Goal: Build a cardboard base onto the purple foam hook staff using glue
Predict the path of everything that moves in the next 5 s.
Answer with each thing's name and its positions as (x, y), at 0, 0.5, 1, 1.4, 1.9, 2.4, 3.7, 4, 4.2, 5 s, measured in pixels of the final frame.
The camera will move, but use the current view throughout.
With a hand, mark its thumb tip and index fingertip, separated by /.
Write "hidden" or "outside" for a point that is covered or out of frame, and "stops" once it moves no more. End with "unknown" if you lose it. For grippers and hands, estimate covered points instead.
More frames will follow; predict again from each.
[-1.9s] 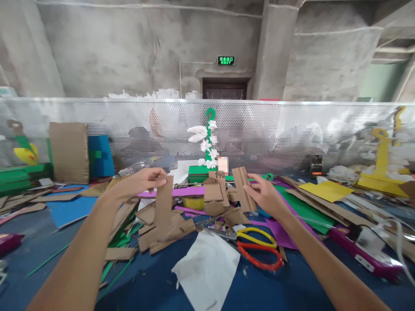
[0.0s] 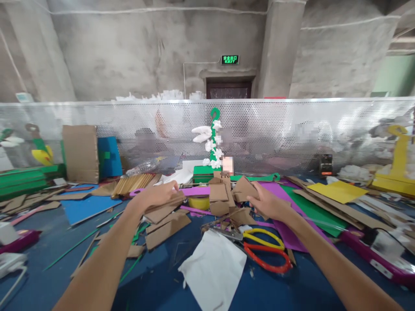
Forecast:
bundle of short cardboard strips: (246, 190) (244, 192) (245, 195) (245, 195) (246, 193) (272, 175) (255, 204) (255, 203) (250, 202) (267, 198)
long cardboard strip: (168, 232) (168, 232) (165, 233) (160, 240) (170, 238) stops
left hand: (176, 194)/(177, 193) (163, 210)/(169, 206) (173, 230)/(185, 214) (172, 228)/(179, 214) (179, 215)/(185, 210) (177, 232)/(183, 222) (150, 194)/(153, 195) (152, 178)/(156, 180) (158, 176)/(163, 180) (188, 191)/(189, 194)
right hand: (248, 198)/(246, 186) (249, 199)/(246, 193) (249, 200)/(245, 194) (249, 201)/(244, 193) (252, 198)/(248, 191) (271, 172)/(264, 172) (251, 216)/(245, 206) (250, 216)/(245, 207) (250, 214)/(244, 203) (257, 182)/(256, 178)

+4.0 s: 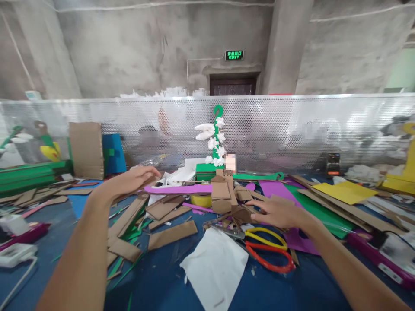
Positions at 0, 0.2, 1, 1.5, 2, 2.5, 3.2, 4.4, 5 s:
purple foam hook staff with cardboard base: (195, 189) (195, 189) (195, 189) (195, 189) (195, 189) (195, 189) (192, 186) (190, 160) (195, 161)
bundle of short cardboard strips: (257, 202) (252, 200) (270, 197) (268, 195) (280, 186) (258, 192) (259, 198) (246, 210) (247, 199)
creased cardboard strip: (165, 206) (165, 206) (170, 209) (182, 210) (172, 204) (204, 206) hidden hidden hidden
left hand: (154, 175)/(158, 177) (160, 174)/(166, 177) (190, 189)/(191, 192) (196, 187)/(196, 190) (187, 180)/(187, 186) (202, 184)/(201, 186) (208, 187)/(207, 179) (194, 166)/(198, 158) (195, 168)/(197, 159)
right hand: (252, 215)/(247, 206) (252, 213)/(246, 202) (260, 181)/(259, 176) (264, 175)/(259, 173) (276, 166)/(271, 166) (250, 178)/(242, 179) (244, 191)/(240, 181) (251, 217)/(232, 201) (241, 207)/(234, 193)

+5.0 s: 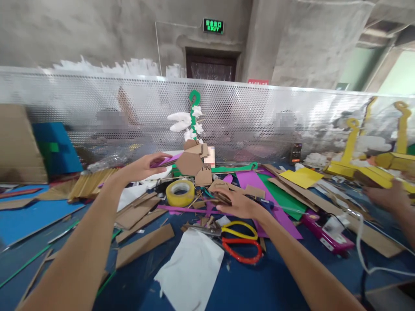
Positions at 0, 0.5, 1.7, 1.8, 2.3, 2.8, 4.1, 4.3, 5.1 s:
purple foam hook staff with cardboard base: (169, 161) (171, 165) (175, 186) stops
bundle of short cardboard strips: (224, 198) (234, 185) (239, 200) (238, 199) (238, 202) (239, 191) (236, 187) stops
long cardboard strip: (145, 245) (145, 245) (140, 244) (161, 224) (221, 212) hidden hidden hidden hidden
left hand: (168, 170)/(171, 158) (170, 175)/(173, 164) (165, 226)/(167, 220) (183, 204)/(183, 199) (239, 183)/(231, 173) (236, 221)/(241, 203) (236, 208)/(220, 200) (234, 213)/(220, 202) (236, 206)/(230, 198)
right hand: (219, 208)/(211, 192) (226, 190)/(222, 180) (236, 174)/(226, 178) (236, 174)/(227, 176) (242, 172)/(228, 172) (254, 168)/(239, 166) (245, 173)/(248, 162) (245, 173)/(247, 161) (240, 175)/(240, 164)

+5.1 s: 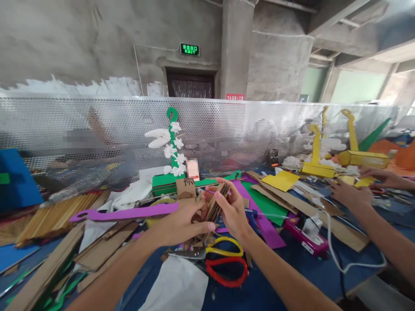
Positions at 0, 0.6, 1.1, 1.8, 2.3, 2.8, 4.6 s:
bundle of short cardboard strips: (215, 206) (211, 205) (209, 201) (208, 209) (209, 211) (217, 207) (219, 212)
left hand: (215, 226)/(211, 217) (216, 218)/(212, 210) (209, 209)/(198, 211) (205, 201)/(199, 194) (207, 212)/(204, 190) (207, 211)/(207, 194) unknown
right hand: (217, 192)/(218, 180) (212, 197)/(218, 171) (211, 194)/(219, 175) (214, 194)/(217, 177) (211, 194)/(215, 181) (222, 189)/(215, 186) (219, 187)/(214, 184)

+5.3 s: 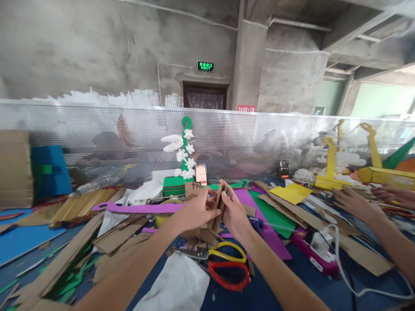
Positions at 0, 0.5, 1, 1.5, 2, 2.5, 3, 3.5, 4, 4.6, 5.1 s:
purple foam hook staff with cardboard base: (165, 208) (165, 208) (165, 208) (162, 210) (161, 210) (159, 211) (156, 211) (159, 210) stops
bundle of short cardboard strips: (217, 210) (210, 217) (212, 223) (218, 229) (226, 247) (224, 252) stops
blue hot glue gun: (257, 224) (257, 224) (257, 224) (257, 224) (254, 224) (252, 224) (251, 216) (223, 193) (217, 198) (212, 197) (212, 196)
narrow creased cardboard strip: (209, 216) (160, 224) (147, 270) stops
left hand: (221, 212)/(218, 199) (165, 221)/(166, 214) (156, 254)/(152, 249) (175, 215)/(179, 205) (176, 215)/(180, 204) (174, 215)/(180, 200) (174, 216)/(181, 201) (175, 217)/(183, 201) (174, 217)/(183, 202) stops
right hand: (222, 192)/(221, 181) (215, 198)/(217, 193) (215, 202)/(216, 196) (212, 212)/(213, 204) (223, 227)/(222, 219) (250, 227)/(262, 233) (252, 219)/(262, 233) (219, 199)/(223, 198) (210, 199)/(211, 204) (211, 199)/(213, 206) (209, 199)/(212, 208)

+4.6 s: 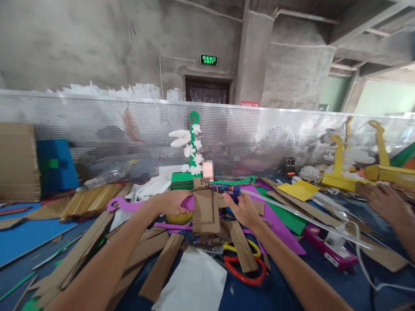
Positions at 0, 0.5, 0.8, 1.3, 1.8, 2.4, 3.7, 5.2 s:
right hand: (224, 194)/(225, 201) (222, 193)/(225, 203) (224, 192)/(228, 203) (225, 192)/(227, 201) (227, 191)/(234, 203) (230, 190)/(240, 203) (228, 193)/(228, 201) (230, 190)/(238, 204)

